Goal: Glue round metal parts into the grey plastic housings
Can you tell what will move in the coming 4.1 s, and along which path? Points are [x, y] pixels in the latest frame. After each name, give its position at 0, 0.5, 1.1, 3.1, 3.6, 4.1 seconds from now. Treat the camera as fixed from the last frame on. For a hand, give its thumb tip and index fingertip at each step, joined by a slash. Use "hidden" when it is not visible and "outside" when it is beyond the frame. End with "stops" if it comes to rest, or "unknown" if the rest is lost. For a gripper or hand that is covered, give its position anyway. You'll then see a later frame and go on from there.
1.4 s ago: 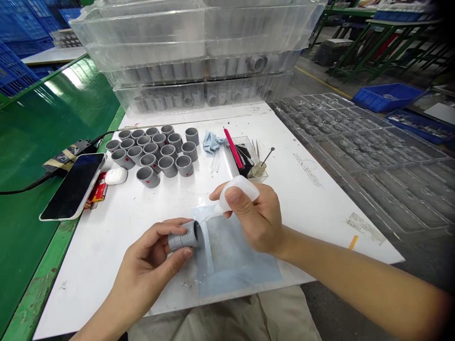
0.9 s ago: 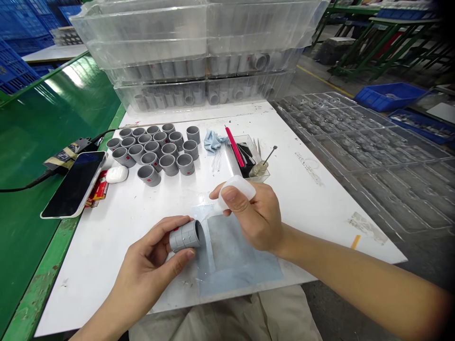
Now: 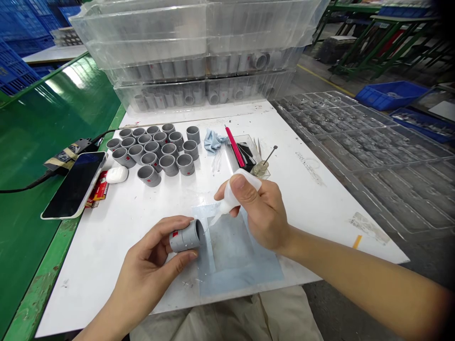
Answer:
white glue bottle: [238, 190] [232, 197] [232, 192] [279, 150] stops
round metal part: hidden hidden hidden hidden [403, 151] [295, 214]
left hand: [193, 247]/[188, 224] [191, 249]/[185, 241] [192, 251]/[187, 241] unknown
right hand: [233, 177]/[219, 205] [221, 187]/[215, 213] [219, 186]/[211, 205] [388, 154]/[394, 152] [399, 147]/[404, 145] [306, 216]/[293, 210]

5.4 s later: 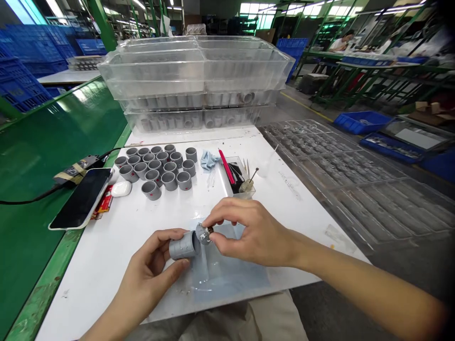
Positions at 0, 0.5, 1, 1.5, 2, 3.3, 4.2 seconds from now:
grey plastic housing: [183, 246] [183, 245] [183, 246] [183, 246] [183, 246] [187, 247] [199, 245]
round metal part: [203, 234] [200, 238] [198, 239] [196, 241] [194, 242] [204, 238] [200, 246]
left hand: [186, 255]/[181, 238] [186, 255]/[181, 239] [186, 255]/[180, 241] [187, 257]/[179, 243] [189, 258]/[177, 245] [182, 255]/[194, 238] [199, 251]/[187, 216]
right hand: [217, 236]/[207, 227] [212, 241]/[201, 232] [210, 242]/[200, 233] [207, 244]/[197, 235] [204, 246]/[193, 234] [214, 255]/[202, 232] [253, 176]/[256, 175]

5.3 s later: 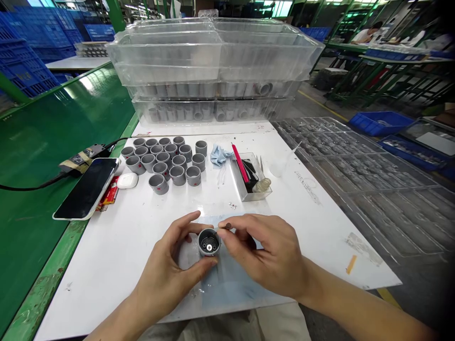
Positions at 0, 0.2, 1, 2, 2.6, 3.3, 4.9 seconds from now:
grey plastic housing: [208, 244] [209, 244] [217, 253] [219, 256] [218, 255] [216, 250] hidden
white glue bottle: [279, 167] [279, 167] [279, 167] [279, 167] [279, 167] [279, 167] [316, 149]
round metal part: [209, 245] [209, 246] [217, 253] [219, 256] [219, 255] [216, 250] hidden
thin metal rod tool: [223, 228] [245, 222] [288, 166] [237, 237] [299, 165] [270, 174] [270, 174]
left hand: [209, 254]/[199, 214] [208, 254]/[198, 214] [212, 262]/[210, 225] [211, 265]/[214, 224] [211, 262]/[213, 224] [209, 258]/[205, 218] [72, 234]/[84, 221]
right hand: [224, 232]/[221, 232] [254, 217]/[251, 217] [299, 159]/[299, 163] [242, 236]/[242, 245] [310, 160]/[313, 165] [304, 150]/[311, 140] [301, 149]/[305, 136]

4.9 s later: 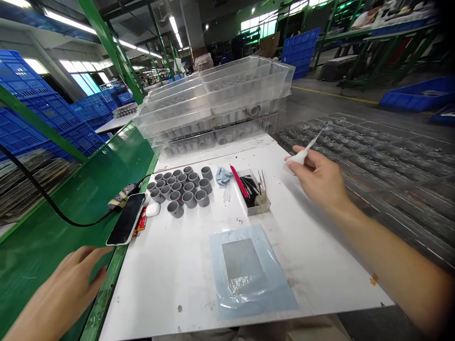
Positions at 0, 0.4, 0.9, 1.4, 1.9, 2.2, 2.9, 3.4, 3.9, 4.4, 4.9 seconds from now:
white glue bottle: [296, 161] [306, 155] [267, 184] [246, 221] [241, 228] [238, 231] [233, 232] [234, 229] [233, 227] [236, 225] [237, 228]
grey plastic housing: [175, 209] [170, 213] [201, 253] [200, 256] [201, 258] [203, 262] [204, 263] [204, 263] [204, 263] [204, 264] [201, 260]
left hand: [119, 255]/[125, 245] [175, 219]/[175, 220] [200, 256]/[202, 241] [199, 258]/[200, 243] [204, 265]/[198, 243] [203, 265]/[203, 250] [205, 266]/[203, 251] [204, 266]/[203, 251] [205, 265]/[203, 251] [204, 265]/[204, 251] [206, 267]/[200, 250]
right hand: [287, 162]/[290, 149] [296, 153]/[310, 142] [255, 183]/[254, 167] [229, 226]/[244, 244] [225, 234]/[228, 242] [221, 236]/[230, 250] [218, 236]/[228, 252] [220, 230]/[226, 247] [219, 227]/[224, 243] [222, 225]/[230, 244] [224, 230]/[239, 250]

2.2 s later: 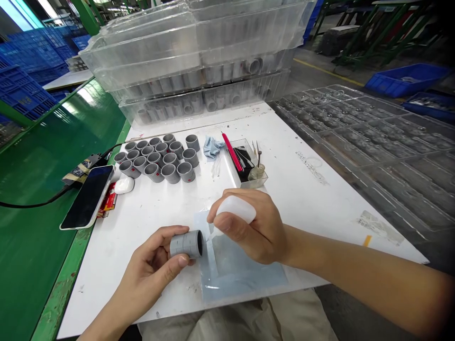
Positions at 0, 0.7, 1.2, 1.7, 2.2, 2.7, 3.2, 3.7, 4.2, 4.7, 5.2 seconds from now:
white glue bottle: [235, 211] [226, 211] [229, 208] [226, 205] [231, 204] [233, 207] [229, 207] [228, 206] [225, 206] [224, 211] [234, 198]
left hand: [187, 249]/[186, 230] [188, 250]/[187, 231] [188, 250]/[187, 231] [188, 250]/[187, 231] [188, 249]/[188, 231] [190, 251]/[183, 231] [190, 254]/[181, 238] [191, 255]/[181, 238] [191, 254]/[181, 239] [190, 255]/[182, 239] [187, 253]/[175, 250]
right hand: [213, 220]/[223, 234] [208, 219]/[218, 235] [210, 211]/[216, 230] [209, 207]/[213, 224] [213, 203]/[222, 226] [217, 212]/[234, 234] [212, 212]/[214, 226] [210, 209]/[226, 230] [206, 208]/[222, 229] [205, 216]/[217, 234] [225, 189]/[215, 210]

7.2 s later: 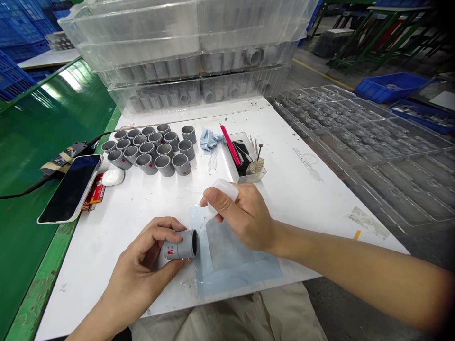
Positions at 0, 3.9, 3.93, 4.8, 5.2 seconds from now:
white glue bottle: [222, 196] [274, 144] stops
grey plastic housing: [181, 244] [167, 245] [167, 244] [180, 246] [181, 247]
round metal part: hidden [291, 190] [277, 203] [239, 221] [251, 222]
left hand: [186, 251]/[181, 242] [154, 257]/[177, 235] [154, 256]/[176, 233] [183, 258]/[184, 231] [183, 259]/[184, 232]
right hand: [206, 190]/[203, 210] [293, 206]/[279, 198] [293, 206]/[279, 198] [241, 221]/[253, 219] [263, 222]/[249, 216]

